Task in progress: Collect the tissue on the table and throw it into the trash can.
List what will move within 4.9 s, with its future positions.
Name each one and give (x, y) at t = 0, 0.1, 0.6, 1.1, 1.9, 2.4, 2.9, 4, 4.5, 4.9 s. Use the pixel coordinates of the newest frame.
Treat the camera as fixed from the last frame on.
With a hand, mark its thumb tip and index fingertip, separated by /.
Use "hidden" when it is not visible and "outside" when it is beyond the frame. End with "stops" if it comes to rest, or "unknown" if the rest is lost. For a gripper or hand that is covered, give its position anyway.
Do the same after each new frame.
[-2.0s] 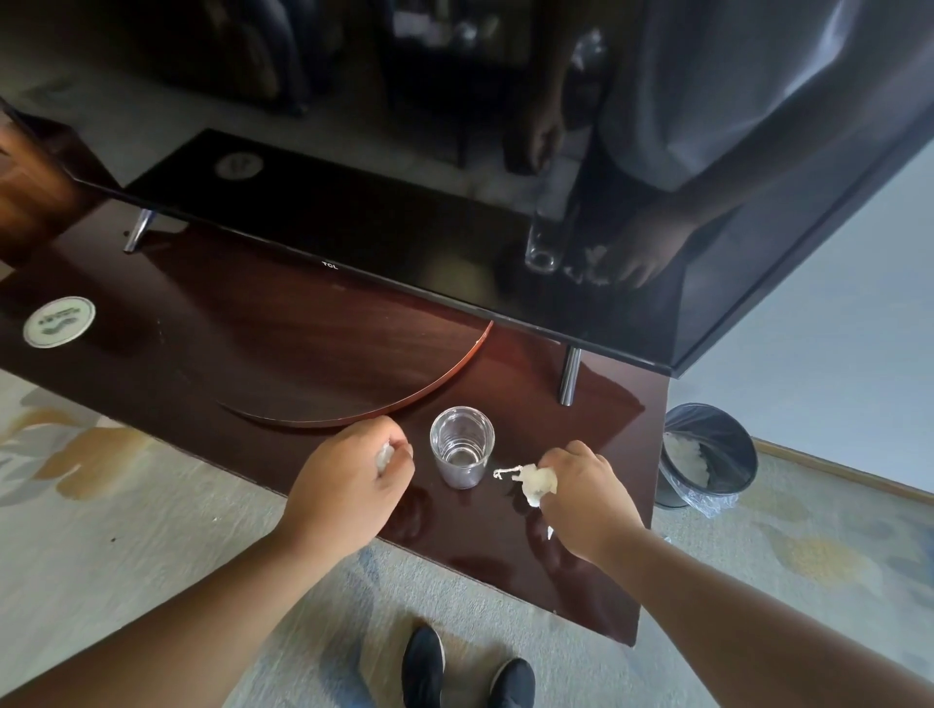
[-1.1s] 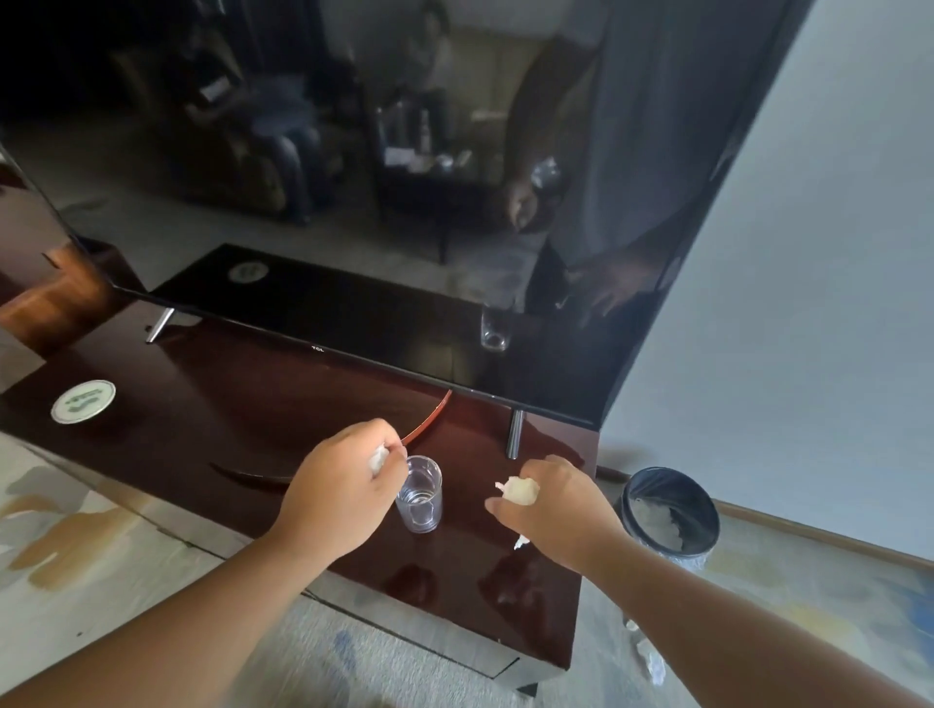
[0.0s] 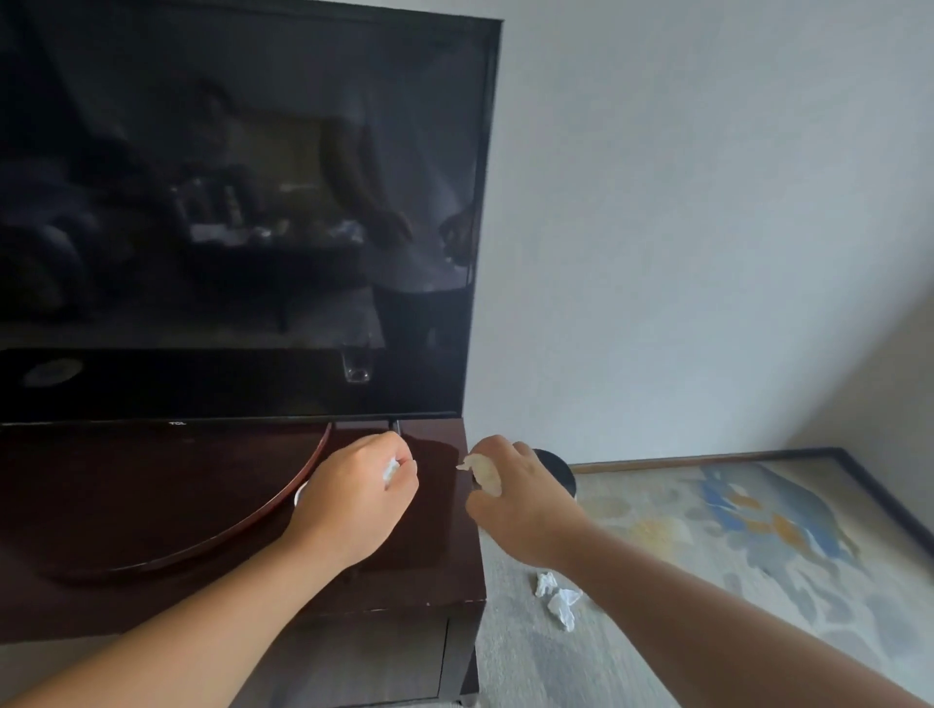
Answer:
small white tissue wad: (391, 470) (413, 466) (594, 451) (685, 427) hidden hidden (570, 401) (556, 414) hidden hidden
crumpled off-white tissue: (483, 472) (501, 473) (652, 464) (718, 434) (662, 370) (628, 371) (591, 399) (572, 412) hidden hidden
left hand: (406, 454)/(408, 469) (429, 452)/(430, 469) (604, 440)/(604, 456) (693, 416)/(691, 428) (635, 350)/(636, 364) (605, 363)/(603, 366) (577, 395)/(569, 398) (565, 406)/(549, 407) (569, 402)/(557, 403) (586, 399)/(573, 399)
right hand: (469, 486)/(466, 449) (506, 489)/(487, 446) (675, 478)/(643, 443) (737, 441)/(707, 417) (678, 376)/(655, 362) (642, 372)/(619, 359) (602, 399)/(587, 389) (575, 414)/(569, 402) (584, 407)/(578, 397) (605, 405)/(598, 394)

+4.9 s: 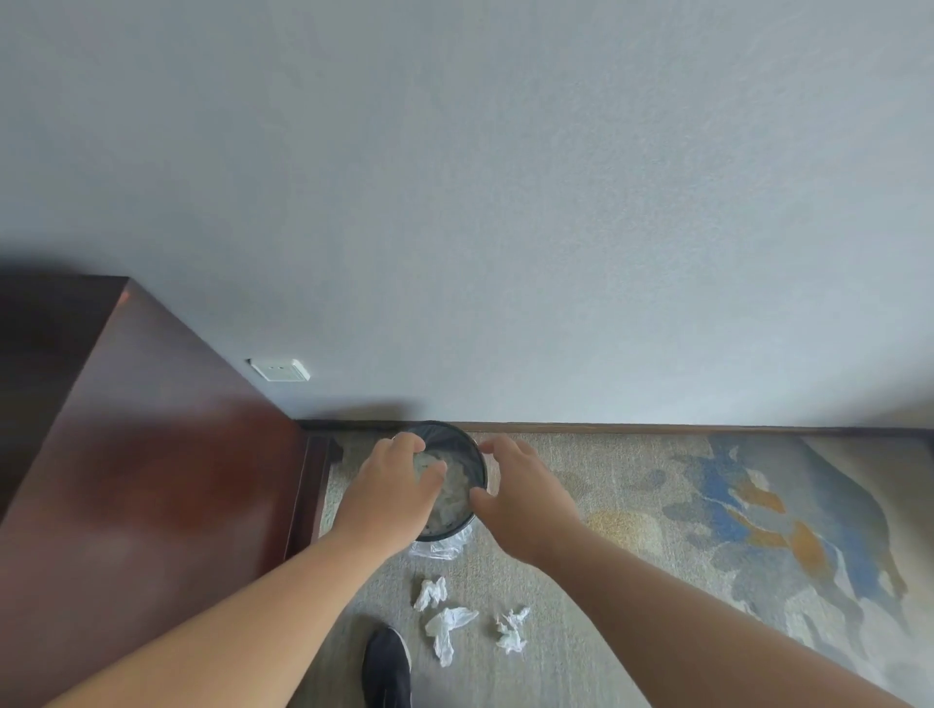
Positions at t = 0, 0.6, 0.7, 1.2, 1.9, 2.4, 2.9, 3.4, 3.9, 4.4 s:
pointed crumpled white tissue: (447, 629) (447, 629) (447, 629) (447, 629) (447, 629) (447, 629) (447, 629) (459, 626) (477, 625) (473, 630)
left hand: (440, 453)/(425, 434) (518, 625)/(487, 594) (518, 648)/(488, 615) (488, 675)/(468, 649) (462, 630)/(450, 619) (460, 619)/(449, 605) (463, 646)/(455, 603) (445, 634)/(447, 626) (472, 623)/(476, 617) (483, 626)/(470, 634)
right hand: (474, 478)/(479, 433) (587, 651)/(575, 583) (584, 671)/(572, 602) (536, 695)/(532, 643) (504, 655)/(502, 624) (497, 627)/(492, 599) (500, 630)/(497, 602) (503, 630)/(500, 602) (508, 629)/(505, 600) (499, 637)/(502, 601)

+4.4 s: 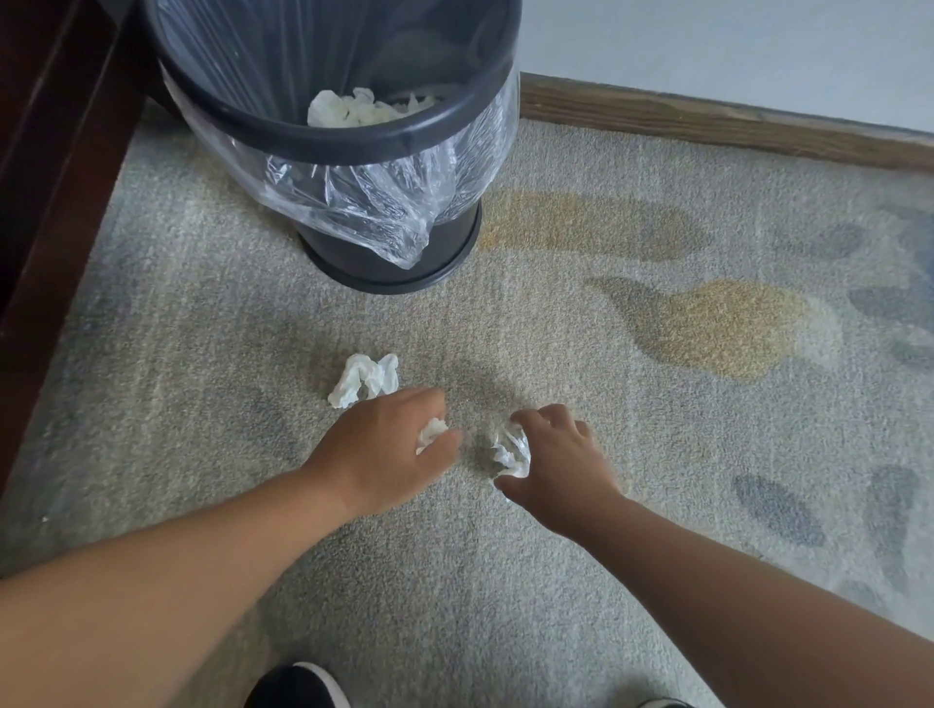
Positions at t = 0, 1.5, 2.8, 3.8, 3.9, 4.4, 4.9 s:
small crumpled white tissue: (363, 378) (372, 367) (376, 373) outside outside hidden hidden
ragged white tissue ball: (512, 451) (501, 386) (510, 378) outside outside hidden hidden
left hand: (460, 431)/(425, 445) (369, 353)/(372, 324) (389, 374)/(373, 371) outside outside outside unknown
right hand: (493, 470)/(509, 409) (501, 379)/(473, 360) (517, 362)/(482, 348) outside outside outside unknown

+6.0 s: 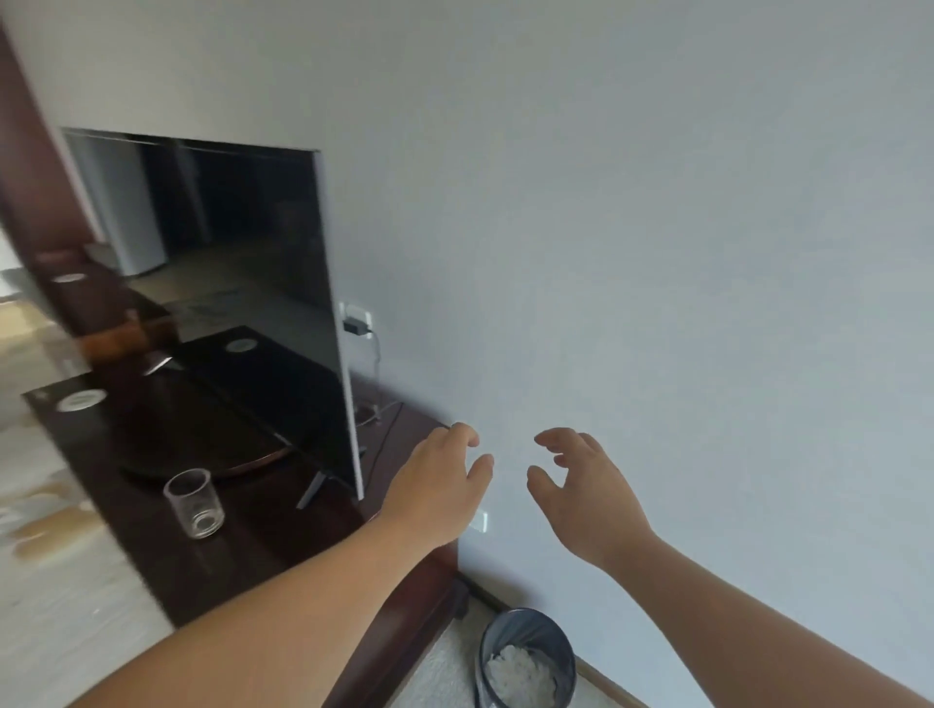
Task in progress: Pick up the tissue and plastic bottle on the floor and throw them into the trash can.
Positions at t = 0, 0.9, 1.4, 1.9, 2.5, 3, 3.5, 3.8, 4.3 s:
left hand: (486, 448)/(477, 435) outside unknown
right hand: (531, 462)/(535, 434) outside unknown

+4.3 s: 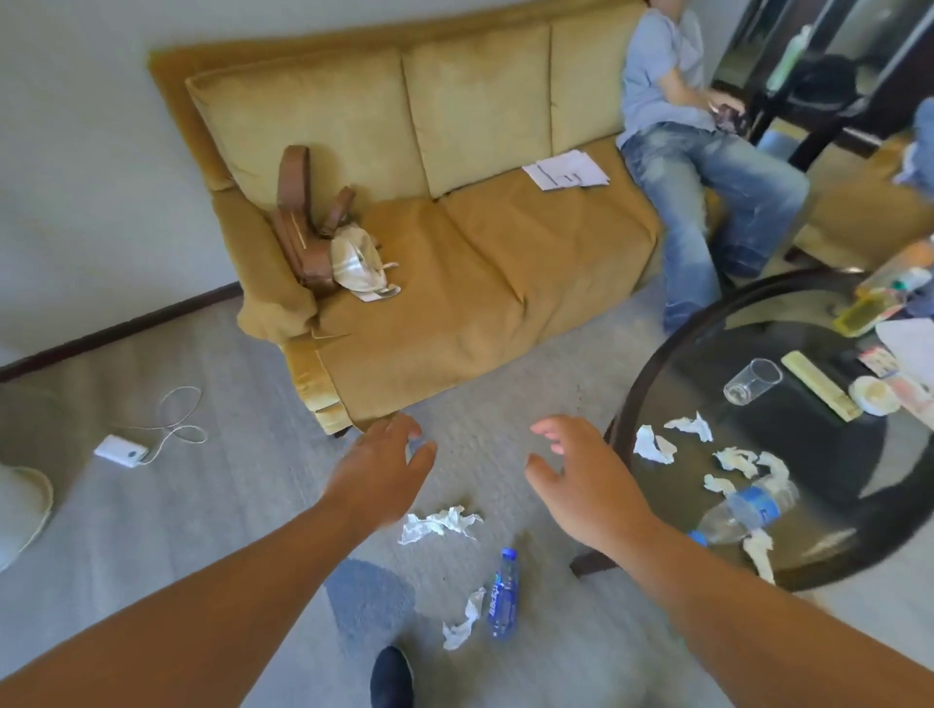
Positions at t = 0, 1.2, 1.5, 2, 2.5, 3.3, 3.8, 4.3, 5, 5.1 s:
long ragged white tissue: (439, 524) (439, 524) (439, 524) (448, 520) (448, 523) (457, 529) (461, 527) (468, 552) hidden hidden
left hand: (429, 436)/(420, 429) (430, 514)/(425, 505) (433, 523)/(428, 511) (422, 534)/(419, 517) (426, 519)/(430, 524) (446, 531)/(452, 518) (449, 519)/(457, 517) (460, 551)/(463, 547) (458, 647)/(487, 617) (456, 639)/(482, 620)
right hand: (530, 453)/(530, 421) (476, 532)/(481, 520) (470, 531)/(474, 517) (471, 530)/(475, 518) (473, 527)/(478, 514) (487, 536)/(492, 524) (486, 534)/(492, 522) (497, 542)/(503, 530) (501, 564)/(505, 552) (502, 564)/(506, 552)

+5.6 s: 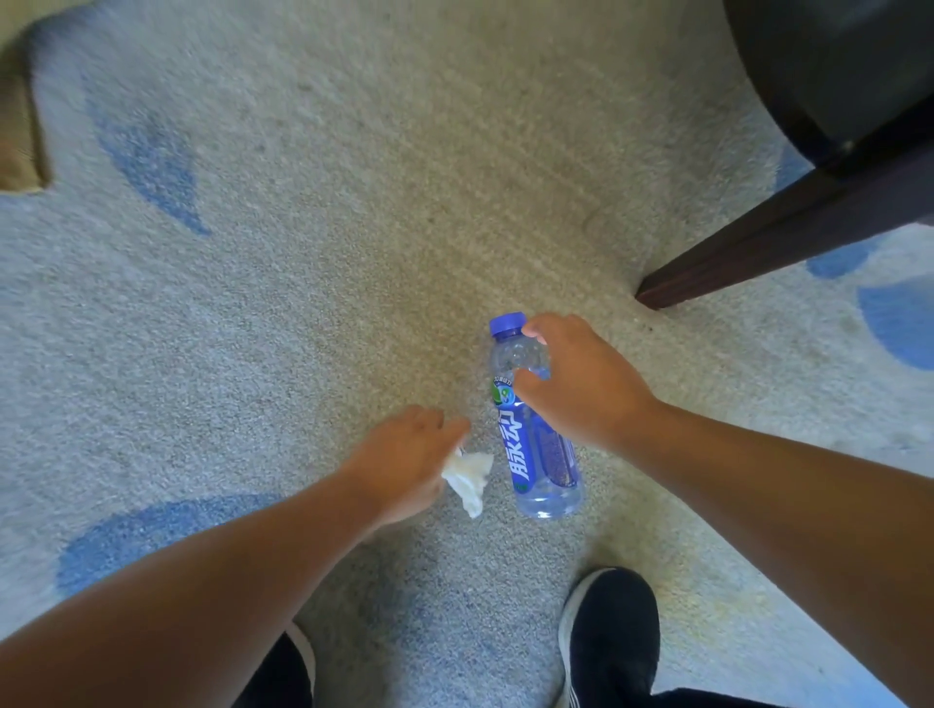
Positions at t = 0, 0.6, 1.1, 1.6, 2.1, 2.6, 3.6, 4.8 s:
twisted white tissue: (468, 477) (441, 395) (413, 386) (202, 251) hidden hidden hidden hidden
plastic bottle with blue cap and label: (531, 423) (531, 416) (524, 395) hidden hidden hidden hidden hidden
left hand: (440, 461)/(465, 433) (454, 406)/(425, 393) (404, 364)/(424, 364) (247, 59)/(192, 131) unknown
right hand: (517, 366)/(521, 320) (486, 422)/(532, 371) (486, 400)/(523, 352) (522, 190)/(665, 2) unknown

